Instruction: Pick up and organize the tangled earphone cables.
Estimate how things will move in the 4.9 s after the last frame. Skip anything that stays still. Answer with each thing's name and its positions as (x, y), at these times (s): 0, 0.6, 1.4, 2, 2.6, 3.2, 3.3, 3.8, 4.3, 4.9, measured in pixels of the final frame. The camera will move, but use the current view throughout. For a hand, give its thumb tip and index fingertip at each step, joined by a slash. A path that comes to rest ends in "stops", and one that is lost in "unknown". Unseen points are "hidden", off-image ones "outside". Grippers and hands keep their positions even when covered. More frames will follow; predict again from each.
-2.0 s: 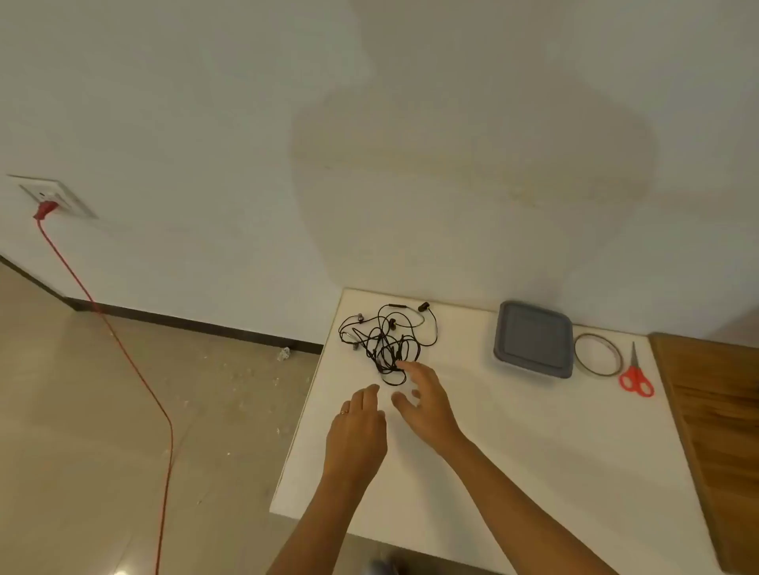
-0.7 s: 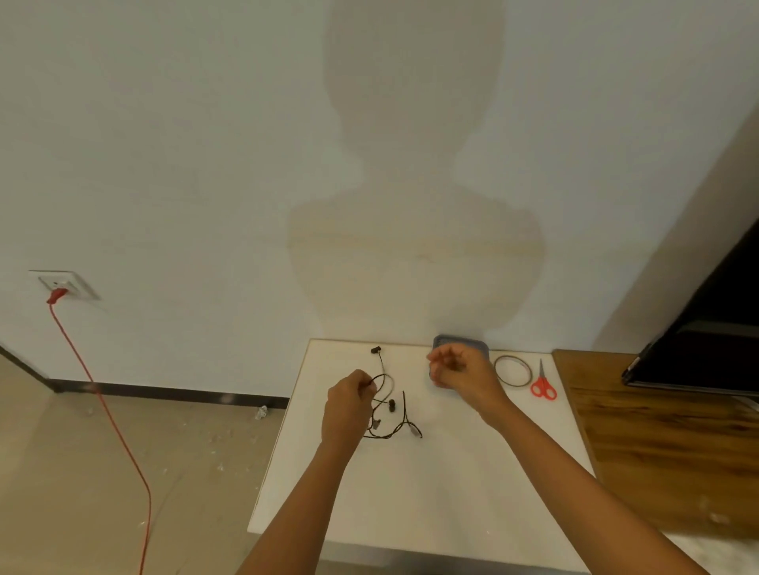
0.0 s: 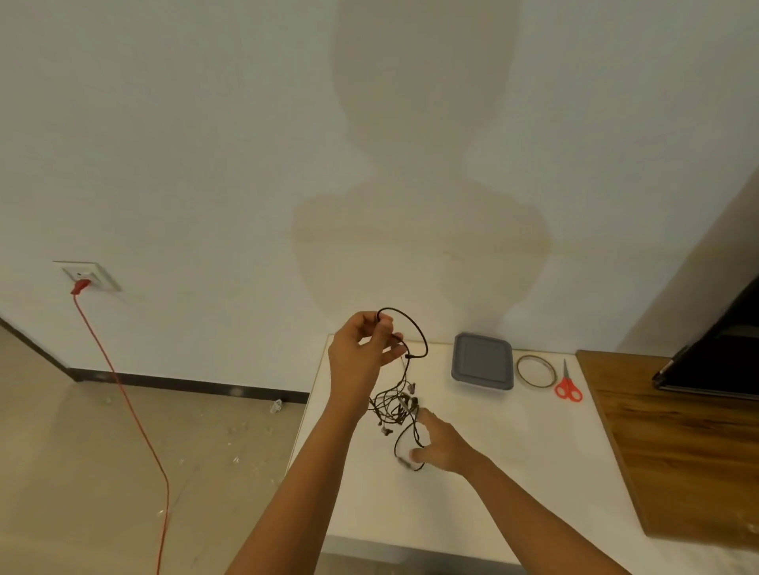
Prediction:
black earphones with thicker cable: (403, 379) (409, 397) (477, 292) (472, 318) (537, 254) (487, 322) (493, 312) (491, 295) (462, 311) (445, 346)
black earphones with thin cable: (394, 405) (395, 421) stops
left hand: (386, 320)/(389, 323) (332, 364)/(346, 360) (395, 361)/(403, 370) (474, 271)/(490, 277) (432, 324)/(438, 344) (449, 260)/(466, 280) (427, 257)/(445, 281) (404, 229)/(413, 268) (351, 203)/(381, 213) (440, 288)/(465, 310)
right hand: (410, 455)/(412, 413) (429, 375)/(421, 385) (508, 244)/(491, 247) (464, 332)/(462, 299) (602, 224)/(607, 217) (477, 280)/(461, 277) (500, 272)/(478, 283) (500, 296)/(489, 300) (486, 324)/(475, 342) (455, 324)/(454, 356)

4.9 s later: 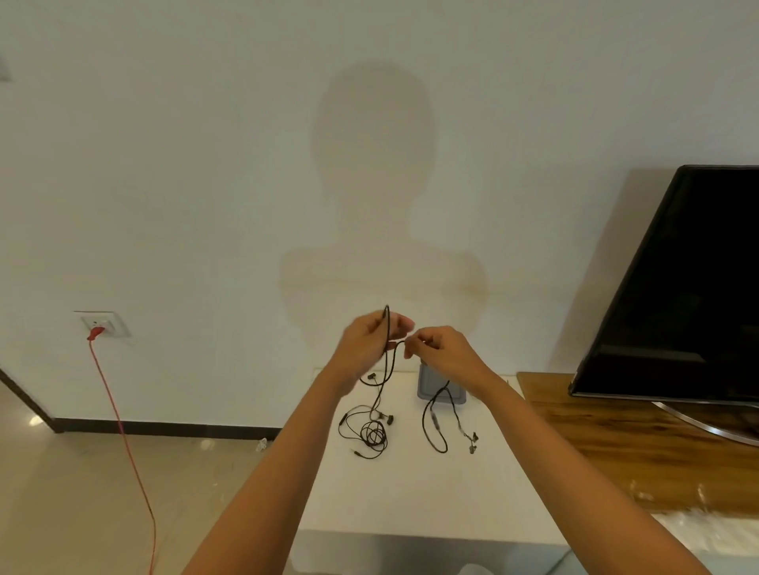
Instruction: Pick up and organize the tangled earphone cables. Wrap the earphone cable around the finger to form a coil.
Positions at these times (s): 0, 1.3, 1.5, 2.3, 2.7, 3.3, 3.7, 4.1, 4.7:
black earphones with thicker cable: (403, 356) (392, 368) (382, 348) (374, 356) (374, 361) (366, 331) (349, 325) (322, 328) (299, 318)
left hand: (395, 314)/(411, 327) (412, 340)/(395, 356) (385, 332)/(384, 335) (386, 363)/(354, 354) (373, 374)/(344, 363) (363, 327)/(336, 332) (346, 322)/(324, 329) (322, 326)/(301, 336) (300, 310)/(276, 327)
right hand: (406, 337)/(407, 357) (407, 363)/(406, 356) (397, 364)/(409, 354) (422, 362)/(414, 374) (417, 365)/(412, 382) (415, 380)/(413, 387) (415, 402)/(410, 423) (427, 377)/(419, 383) (440, 401)/(435, 404)

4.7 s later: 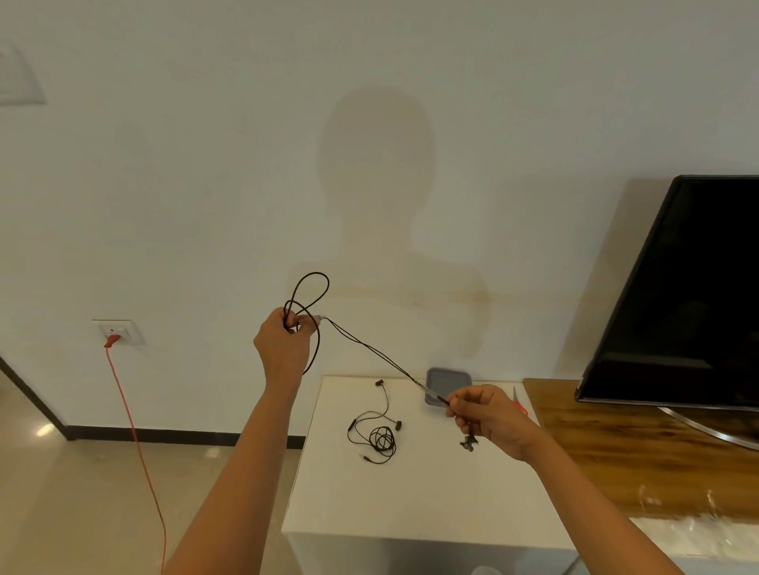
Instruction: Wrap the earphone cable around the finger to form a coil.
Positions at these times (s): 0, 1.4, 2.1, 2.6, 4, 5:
black earphones with thicker cable: (314, 322) (380, 410) (382, 397) (396, 383) (387, 401) (385, 379)
left hand: (315, 315)/(294, 331) (378, 409)/(361, 404) (364, 373)/(358, 380) (392, 357)/(400, 371) (378, 356)/(383, 375) (382, 359)/(394, 378)
right hand: (450, 402)/(445, 405) (463, 479)/(461, 473) (455, 409)/(452, 411) (395, 375)/(385, 362) (417, 368)/(403, 346) (395, 326)/(394, 333)

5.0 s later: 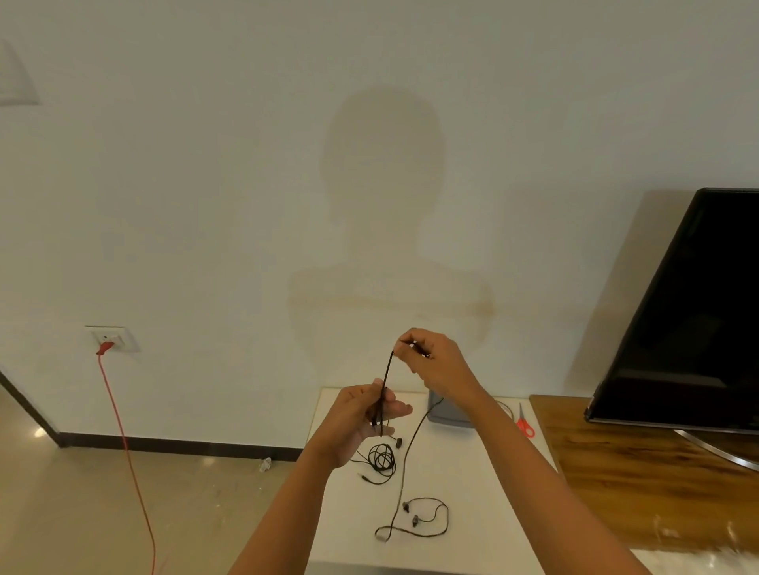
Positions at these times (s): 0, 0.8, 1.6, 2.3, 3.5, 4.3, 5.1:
black earphones with thicker cable: (385, 403) (389, 399) (385, 382) (391, 371) (376, 360) (404, 400) (400, 403)
left hand: (383, 380)/(395, 402) (388, 381)/(399, 391) (385, 360)/(399, 367) (382, 345)/(398, 351) (368, 341)/(383, 345) (401, 380)/(415, 392) (370, 369)/(399, 402)
right hand: (397, 346)/(396, 353) (396, 366)/(402, 387) (391, 401)/(396, 423) (401, 395)/(393, 422) (398, 417)/(391, 452) (410, 368)/(406, 373) (412, 385)/(402, 390)

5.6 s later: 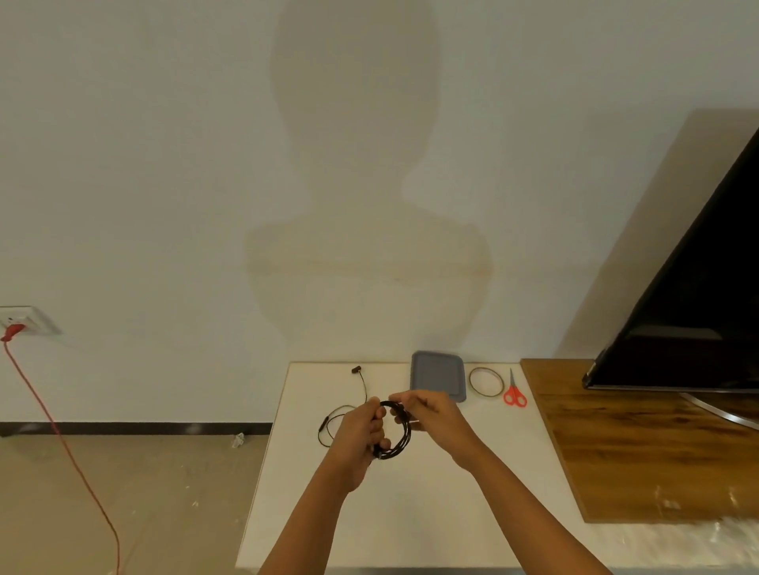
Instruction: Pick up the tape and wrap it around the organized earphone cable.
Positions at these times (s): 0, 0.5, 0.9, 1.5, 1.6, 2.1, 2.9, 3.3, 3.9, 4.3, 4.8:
black earphones with thicker cable: (390, 429) (401, 432) (400, 438) (374, 409) (370, 408) (363, 428) (358, 407) (373, 414) (376, 425) (386, 465) (378, 422)
thin roll of tape: (486, 382) (486, 382) (477, 415) (407, 394) (397, 398) (388, 412) (422, 459) (433, 455) (431, 443) (446, 485) (423, 479)
left hand: (378, 401)/(383, 420) (393, 416)/(395, 425) (391, 414)/(396, 429) (386, 366)/(390, 398) (384, 360)/(385, 392) (364, 373)/(370, 393) (404, 413)/(396, 412) (418, 423)/(407, 414) (398, 421)/(387, 449) (369, 419)/(408, 438) (372, 427)/(404, 437)
right hand: (401, 398)/(389, 402) (479, 415)/(480, 386) (468, 434)/(470, 430) (416, 391)/(408, 388) (410, 397)/(397, 394) (407, 439)/(384, 413) (413, 417)/(417, 411) (419, 408)/(411, 416) (406, 424)/(403, 429) (413, 431)/(413, 443) (388, 423)/(401, 442)

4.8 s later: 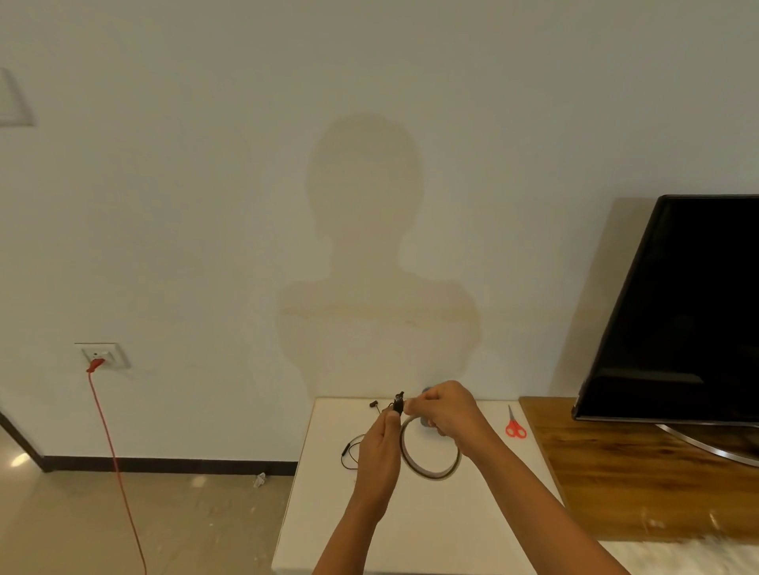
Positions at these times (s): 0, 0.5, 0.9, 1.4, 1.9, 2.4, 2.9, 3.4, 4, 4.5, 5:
black earphones with thicker cable: (397, 408) (391, 406) (391, 414) (394, 442) (414, 451) (416, 452) (420, 461) (426, 457) (423, 460) (414, 451) (421, 462)
thin roll of tape: (429, 447) (430, 458) (424, 462) (421, 434) (426, 436) (440, 441) (437, 453) (441, 455) (441, 458) (459, 461) (466, 469)
left hand: (394, 411)/(416, 419) (393, 410)/(413, 422) (388, 418)/(408, 435) (393, 437)/(407, 430) (409, 433)/(422, 426) (413, 435)/(425, 431) (418, 446)/(429, 445) (418, 448)/(425, 456) (420, 456)/(425, 462) (426, 454)/(428, 462) (434, 469)/(433, 478)
right hand: (404, 409)/(413, 420) (406, 409)/(407, 423) (406, 422)/(403, 437) (410, 435)/(416, 430) (420, 432)/(428, 439) (440, 442)/(425, 435) (434, 452)/(420, 445) (436, 468)/(423, 451) (438, 462)/(436, 453) (444, 488)/(448, 474) (455, 499)/(454, 491)

